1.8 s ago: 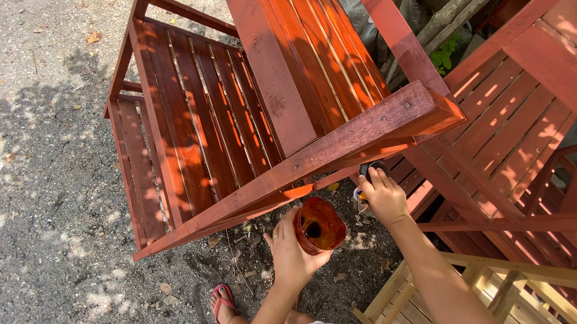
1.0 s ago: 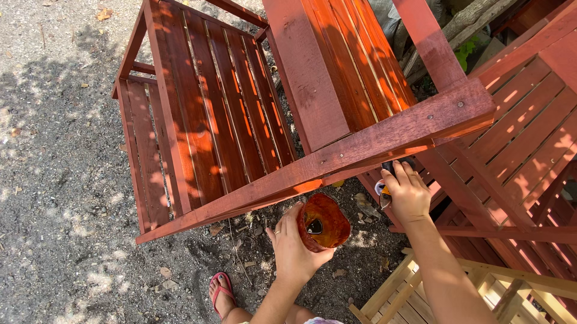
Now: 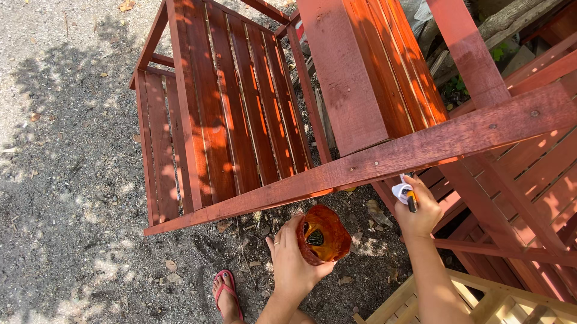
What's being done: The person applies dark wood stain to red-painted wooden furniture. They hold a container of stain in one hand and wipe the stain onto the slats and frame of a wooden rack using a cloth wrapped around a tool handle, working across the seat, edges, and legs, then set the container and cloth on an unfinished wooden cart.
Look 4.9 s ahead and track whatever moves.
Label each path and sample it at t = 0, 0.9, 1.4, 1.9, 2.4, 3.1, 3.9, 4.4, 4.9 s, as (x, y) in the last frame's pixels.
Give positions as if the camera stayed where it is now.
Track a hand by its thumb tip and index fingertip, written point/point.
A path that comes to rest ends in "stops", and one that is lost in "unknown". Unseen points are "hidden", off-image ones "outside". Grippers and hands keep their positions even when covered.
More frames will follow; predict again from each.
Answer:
cut plastic bottle cup of stain: (323, 235) (320, 234) (321, 233) (289, 249) (230, 268) (303, 265) (370, 261) (405, 239) (354, 257)
paintbrush wrapped in white cloth: (404, 190) (348, 193) (349, 195) (334, 198) (285, 209) (395, 252) (410, 280) (508, 304) (455, 281)
left hand: (338, 261)/(300, 216) (330, 261)/(297, 216) (332, 260)/(298, 215) (299, 276)/(264, 233) (253, 283)/(201, 259) (312, 291)/(279, 242) (376, 293)/(363, 238) (406, 276)/(383, 212) (361, 288)/(335, 231)
right hand: (400, 195)/(401, 177) (345, 194)/(350, 186) (348, 196)/(350, 186) (329, 202)/(332, 194) (283, 211)/(284, 200) (395, 255)/(394, 235) (400, 287)/(403, 264) (498, 291)/(516, 287) (461, 290)/(462, 271)

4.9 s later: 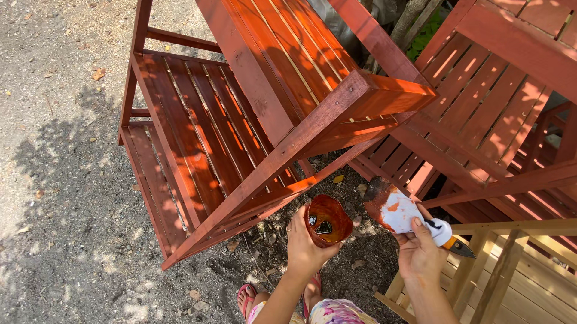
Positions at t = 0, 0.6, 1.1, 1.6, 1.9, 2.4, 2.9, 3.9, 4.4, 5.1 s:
cut plastic bottle cup of stain: (327, 221) (248, 273) (210, 291) (220, 284) (231, 267) (227, 247) (201, 248) (192, 236) (191, 237) (199, 229)
paintbrush wrapped in white cloth: (413, 217) (322, 255) (291, 261) (312, 200) (312, 175) (294, 175) (276, 190) (270, 189) (263, 202) (276, 191)
left hand: (339, 244)/(307, 204) (258, 296)/(230, 249) (220, 315)/(192, 266) (234, 311)/(203, 259) (251, 292)/(211, 246) (256, 265)/(206, 234) (232, 258)/(177, 243) (221, 244)/(165, 233) (220, 245)/(163, 233) (228, 238)/(170, 224)
right hand: (417, 221)/(418, 208) (319, 254)/(324, 244) (290, 259)/(298, 251) (318, 195)/(315, 194) (313, 167)/(306, 166) (291, 165)/(286, 165) (272, 183)/(268, 181) (259, 188)/(267, 185) (255, 200)/(266, 190) (275, 184)/(270, 183)

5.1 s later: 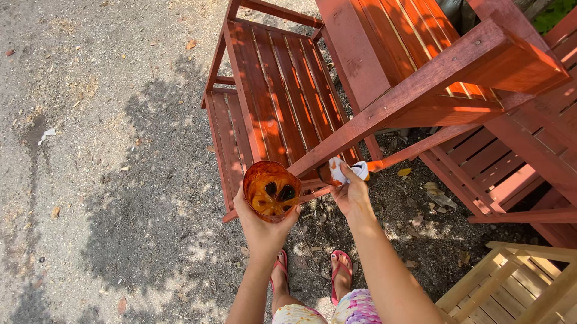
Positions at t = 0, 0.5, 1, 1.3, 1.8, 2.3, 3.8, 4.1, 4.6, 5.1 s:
cut plastic bottle cup of stain: (271, 191) (271, 192) (250, 194) (251, 192) (267, 197) (315, 220) (315, 224) (310, 223) (318, 228) (310, 234)
paintbrush wrapped in white cloth: (344, 171) (403, 147) (341, 175) (329, 174) (330, 178) (374, 173) (359, 195) (382, 185) (362, 216) (351, 197)
left hand: (297, 206)/(247, 181) (296, 206)/(247, 181) (278, 209)/(228, 187) (278, 207)/(229, 183) (292, 214)/(247, 185) (332, 239)/(291, 201) (330, 241)/(295, 206) (326, 239)/(290, 206) (331, 245)/(302, 208) (317, 251)/(297, 212)
right hand: (345, 164)/(340, 162) (407, 136)/(396, 133) (338, 168)/(335, 168) (317, 170)/(330, 162) (318, 176)/(332, 174) (370, 170)/(382, 166) (354, 196)/(354, 184) (376, 179)/(379, 175) (367, 222)/(365, 202) (357, 201)/(355, 186)

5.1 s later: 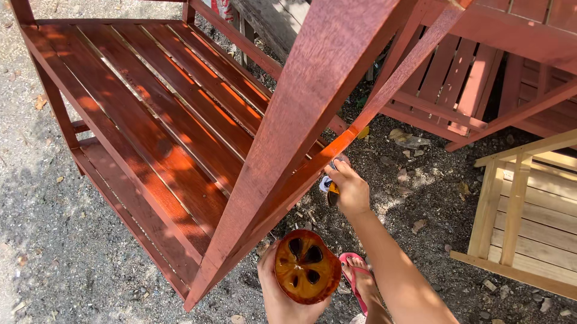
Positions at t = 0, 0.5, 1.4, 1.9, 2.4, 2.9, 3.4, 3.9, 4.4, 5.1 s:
cut plastic bottle cup of stain: (307, 266) (315, 269) (309, 268) (313, 261) (302, 261) (311, 262) (329, 253) (353, 238) (380, 221) (347, 231)
paintbrush wrapped in white cloth: (329, 183) (326, 178) (349, 167) (334, 173) (334, 188) (335, 183) (342, 178) (371, 137) (453, 55) (443, 143)
left hand: (329, 285)/(273, 245) (338, 290)/(285, 245) (331, 292)/(282, 244) (335, 284)/(286, 238) (327, 282)/(271, 239) (333, 286)/(279, 238) (355, 275)/(298, 229) (382, 263)/(312, 214) (409, 245)/(335, 198) (381, 249)/(298, 204)
right hand: (338, 184)/(327, 167) (334, 176)/(329, 166) (345, 174)/(344, 162) (339, 176)/(339, 166) (344, 184)/(336, 169) (337, 181)/(334, 165) (340, 186)/(342, 167) (369, 141)/(369, 122) (448, 60)/(455, 24) (435, 139)/(437, 128)

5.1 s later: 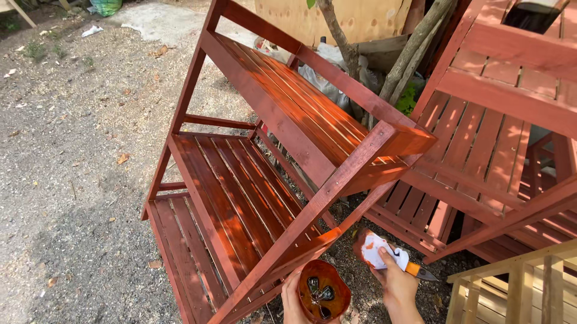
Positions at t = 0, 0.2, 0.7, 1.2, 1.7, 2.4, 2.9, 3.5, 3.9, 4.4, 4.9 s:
cut plastic bottle cup of stain: (323, 292) (318, 293) (295, 317) outside (345, 272) (347, 256) (356, 251) (366, 248) (338, 251) (291, 272) (265, 283)
paintbrush wrapped in white cloth: (387, 255) (398, 261) (412, 304) outside (446, 233) (420, 174) (407, 174) (411, 171) (406, 172) (388, 206) (333, 239)
left hand: (339, 306)/(300, 271) (335, 311)/(295, 265) outside/(273, 284) outside/(295, 301) (362, 300)/(321, 249) (366, 277)/(321, 237) (376, 272)/(330, 231) (384, 270)/(343, 228) (359, 270)/(311, 237) (316, 286)/(262, 267) (292, 289)/(234, 282)
right hand: (381, 251)/(386, 245) (394, 259)/(398, 252) (411, 300)/(417, 293) outside/(453, 320) (425, 232)/(436, 214) (411, 178)/(409, 164) (399, 179)/(396, 167) (406, 174)/(403, 163) (393, 172)/(397, 160) (379, 208)/(368, 193) (329, 236)/(314, 228)

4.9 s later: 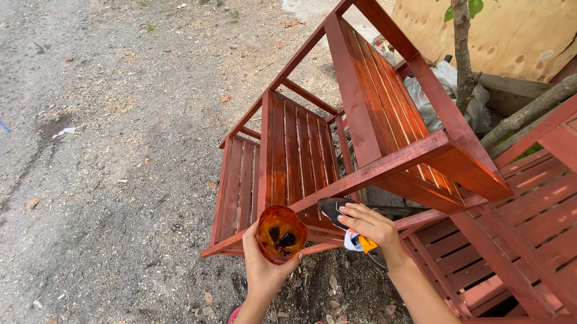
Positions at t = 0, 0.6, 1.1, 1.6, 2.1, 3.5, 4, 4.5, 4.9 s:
cut plastic bottle cup of stain: (281, 234) (289, 224) (307, 224) (305, 212) (291, 211) (291, 214) (284, 210) (283, 206) (280, 202)
paintbrush wrapped in white cloth: (352, 232) (364, 229) (552, 218) (440, 232) (402, 245) (428, 233) (372, 246) (385, 237) (364, 249)
left hand: (299, 252)/(260, 219) (306, 246)/(267, 210) (320, 246)/(289, 200) (317, 241)/(294, 186) (298, 243)/(283, 184) (295, 247)/(286, 186) (291, 243)/(281, 186) (290, 238)/(278, 181) (286, 234)/(274, 179)
right hand: (351, 229)/(341, 215) (357, 222)/(353, 210) (531, 202)/outside (433, 214)/(449, 225) (397, 233)/(411, 243) (417, 230)/(429, 220) (360, 238)/(373, 243) (378, 227)/(385, 239) (362, 240)/(372, 250)

